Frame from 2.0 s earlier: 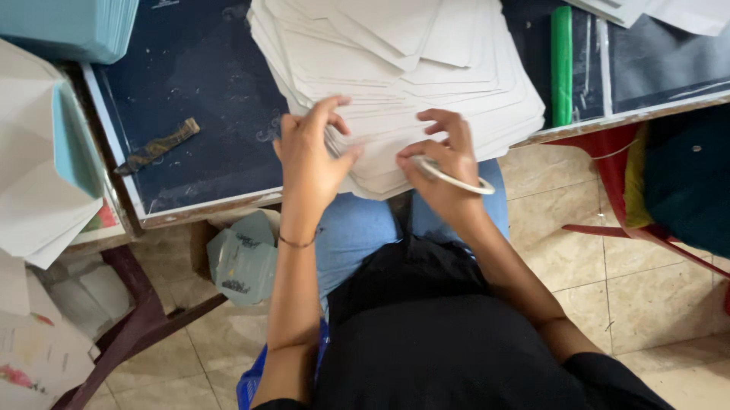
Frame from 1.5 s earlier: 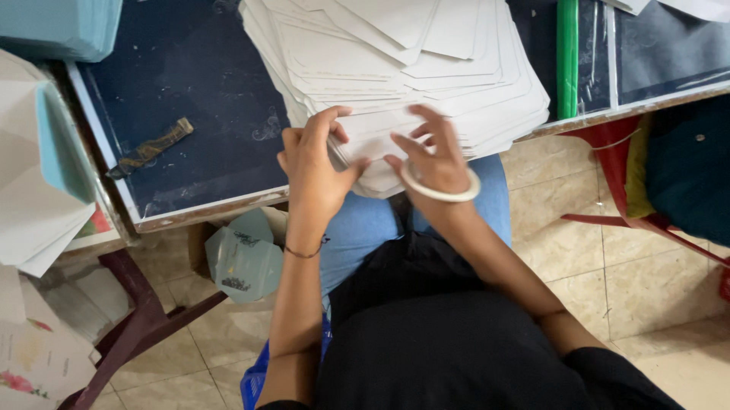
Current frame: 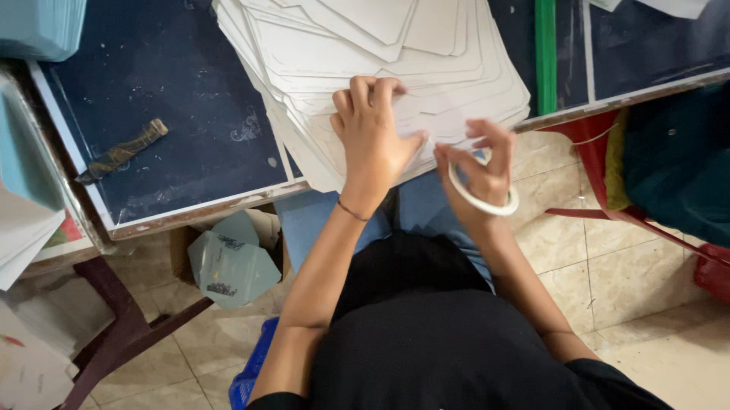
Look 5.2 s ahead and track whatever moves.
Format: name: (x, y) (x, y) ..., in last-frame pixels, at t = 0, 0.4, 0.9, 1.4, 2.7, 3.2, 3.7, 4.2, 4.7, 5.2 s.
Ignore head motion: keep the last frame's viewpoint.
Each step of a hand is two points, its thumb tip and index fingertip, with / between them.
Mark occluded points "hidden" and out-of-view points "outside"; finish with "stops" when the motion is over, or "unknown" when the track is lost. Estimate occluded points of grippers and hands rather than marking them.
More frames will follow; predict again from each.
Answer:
white tape roll: (482, 184) (494, 173) (493, 164) (503, 144) (425, 188) (499, 156) (498, 157) (499, 152) (477, 162) (428, 185)
white paper envelope blank: hidden (420, 129) (422, 123) (426, 108) hidden hidden hidden hidden hidden hidden
white paper envelope blank: hidden hidden hidden hidden (417, 130) (417, 130) (427, 112) (419, 81) (413, 86) hidden
left hand: (421, 145)/(400, 104) (423, 150)/(410, 103) (414, 147)/(405, 88) (421, 132)/(413, 82) (350, 180)/(335, 126) (357, 183)/(341, 134) (435, 167)/(432, 125) (376, 108)/(389, 82) (413, 135)/(393, 97) (351, 173)/(332, 135)
right hand: (441, 153)/(443, 154) (448, 137)/(451, 141) (446, 136)/(452, 139) (453, 119)/(459, 121) (368, 172)/(376, 171) (442, 144)/(451, 141) (443, 137)/(456, 137) (438, 126)/(448, 121) (434, 136)/(432, 135) (372, 175)/(375, 173)

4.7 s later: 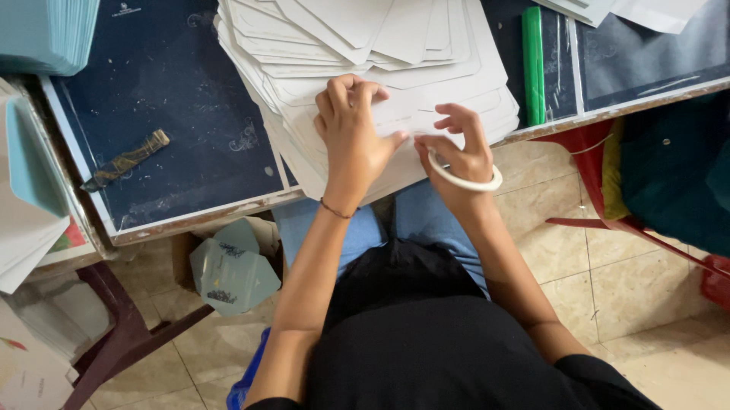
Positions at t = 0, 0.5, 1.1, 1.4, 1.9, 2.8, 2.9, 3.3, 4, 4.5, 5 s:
white tape roll: (464, 170) (417, 192) (477, 161) (476, 161) (462, 144) (417, 200) (413, 201) (473, 177) (476, 159) (469, 163) (439, 191)
white paper envelope blank: hidden (409, 139) (409, 139) (405, 124) (400, 96) hidden hidden hidden hidden hidden hidden
white paper envelope blank: hidden hidden hidden hidden hidden (408, 143) (408, 143) (408, 143) (406, 109) (405, 112) hidden
left hand: (404, 143)/(383, 108) (343, 180)/(324, 144) (351, 188)/(327, 149) (396, 166)/(385, 132) (398, 133)/(383, 77) (346, 187)/(324, 132) (349, 196)/(330, 144) (356, 198)/(339, 150) (382, 131)/(403, 95) (405, 142)/(389, 94) (368, 174)/(349, 117)
right hand: (422, 145)/(420, 144) (363, 183)/(365, 180) (423, 153)/(434, 150) (429, 153)/(441, 150) (419, 130)/(421, 129) (364, 193)/(369, 193) (361, 190)/(368, 191) (419, 160)/(430, 161) (424, 135)/(428, 134) (425, 140)/(427, 144) (384, 191)/(388, 189)

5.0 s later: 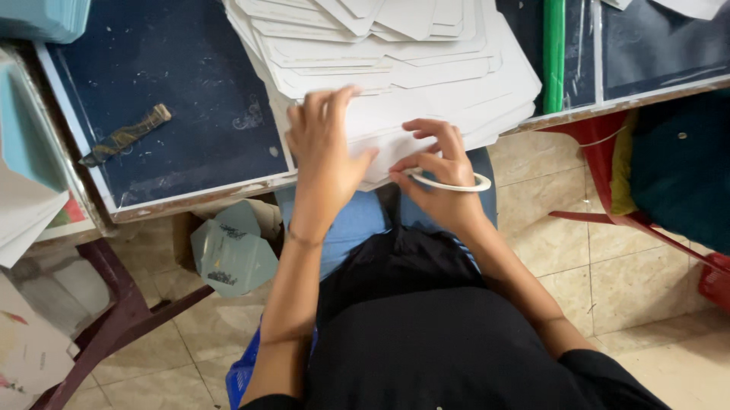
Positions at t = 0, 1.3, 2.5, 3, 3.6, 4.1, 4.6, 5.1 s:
white tape roll: (449, 180) (504, 150) (445, 181) (508, 155) (515, 152) (481, 142) (474, 173) (431, 184)
white paper envelope blank: (424, 128) (423, 100) hidden hidden hidden hidden hidden hidden
white paper envelope blank: hidden hidden (432, 128) (432, 128) (438, 99) (420, 96) hidden hidden
left hand: (376, 160)/(360, 99) (394, 104)/(410, 84) (372, 183)/(354, 128) (378, 187)/(359, 138) (404, 126)/(413, 104) (411, 132)/(399, 80) (399, 132)/(387, 83) (372, 185)/(347, 130)
right hand: (393, 178)/(397, 175) (448, 118)/(456, 119) (388, 180)/(395, 178) (452, 142)/(461, 141) (455, 120)/(466, 124) (433, 126)/(437, 126) (419, 161)/(419, 159) (382, 169)/(387, 172)

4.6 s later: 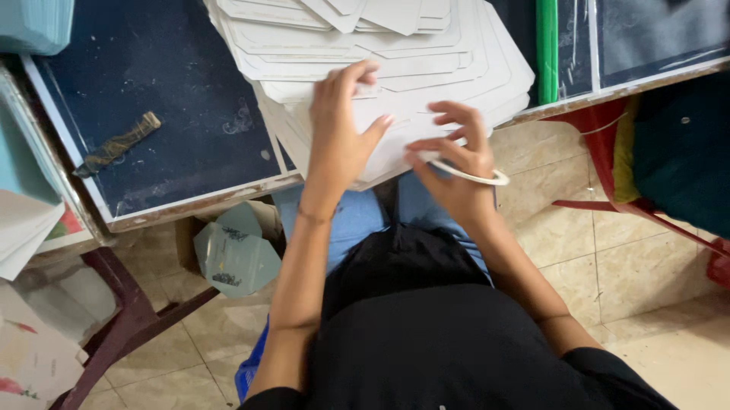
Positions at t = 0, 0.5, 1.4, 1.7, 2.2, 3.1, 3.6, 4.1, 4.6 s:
white tape roll: (467, 170) (424, 181) (508, 145) (479, 129) (480, 175) (488, 157) (508, 154) (482, 133) (482, 175)
white paper envelope blank: (416, 134) (416, 134) (425, 94) (415, 82) (414, 89) hidden hidden hidden hidden
white paper envelope blank: hidden hidden hidden hidden hidden (420, 125) (432, 98) (415, 87) (413, 101)
left hand: (390, 130)/(375, 80) (365, 184)/(337, 130) (399, 120)/(404, 103) (401, 128)/(393, 69) (409, 121)/(393, 68) (362, 182)/(334, 126) (426, 145)/(430, 108) (406, 123)/(394, 73) (408, 123)/(388, 88)
right hand: (410, 159)/(411, 157) (374, 169)/(379, 171) (441, 119)/(456, 122) (433, 113)/(435, 106) (432, 137)/(432, 143) (430, 143)/(439, 143) (447, 127)/(460, 131) (435, 113)/(438, 118) (428, 144)/(428, 143)

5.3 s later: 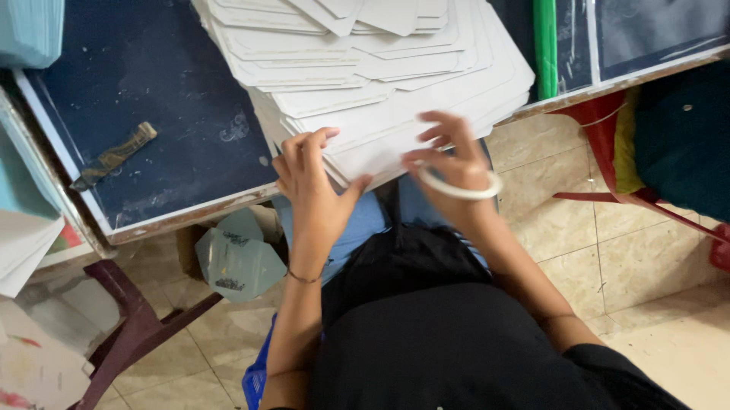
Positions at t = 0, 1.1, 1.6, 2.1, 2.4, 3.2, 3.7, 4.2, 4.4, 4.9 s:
white tape roll: (460, 182) (480, 138) (483, 181) (430, 186) (479, 164) (489, 136) (481, 136) (461, 174) (428, 181) (486, 159)
white paper envelope blank: (422, 125) (408, 92) (410, 103) hidden hidden hidden hidden hidden hidden hidden
white paper envelope blank: hidden hidden hidden (419, 131) (419, 131) (406, 90) (406, 95) hidden hidden hidden
left hand: (370, 190)/(337, 144) (401, 133)/(384, 81) (403, 130)/(384, 83) (364, 188)/(333, 134) (364, 187)/(336, 137) (347, 105)/(372, 93) (400, 125)/(374, 80) (372, 137)/(352, 88) (348, 183)/(324, 131) (359, 188)/(330, 138)
right hand: (408, 163)/(409, 159) (426, 122)/(430, 114) (428, 148)/(428, 150) (375, 179)/(381, 179) (422, 151)/(431, 153) (432, 111)/(443, 116) (429, 114)/(433, 116) (401, 165)/(404, 164) (372, 179)/(378, 177) (431, 144)/(440, 143)

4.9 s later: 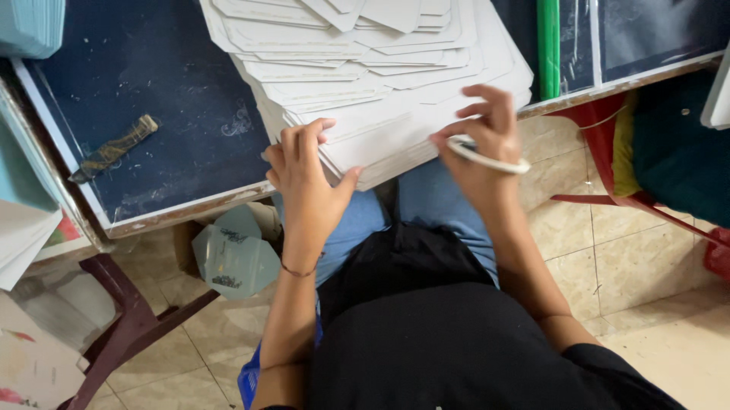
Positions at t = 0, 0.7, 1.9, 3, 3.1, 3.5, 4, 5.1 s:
white tape roll: (488, 156) (498, 140) (431, 171) (487, 148) (488, 156) (465, 179) (431, 187) (483, 134)
white paper envelope blank: (416, 128) (414, 97) hidden hidden hidden hidden hidden hidden
white paper envelope blank: hidden hidden (415, 122) (418, 99) (420, 100) hidden hidden hidden
white paper envelope blank: hidden hidden hidden hidden hidden (424, 130) (424, 130) (413, 92)
left hand: (360, 184)/(333, 134) (363, 105)/(383, 94) (351, 149)/(327, 95) (423, 141)/(401, 83) (425, 140)/(403, 84) (388, 152)/(378, 101) (370, 184)/(340, 130) (396, 127)/(390, 73)
right hand: (433, 141)/(442, 140) (434, 112)/(450, 114) (379, 163)/(380, 162) (438, 127)/(446, 130) (440, 133)/(445, 137) (409, 167)/(414, 163) (382, 172)/(391, 176) (433, 113)/(435, 104)

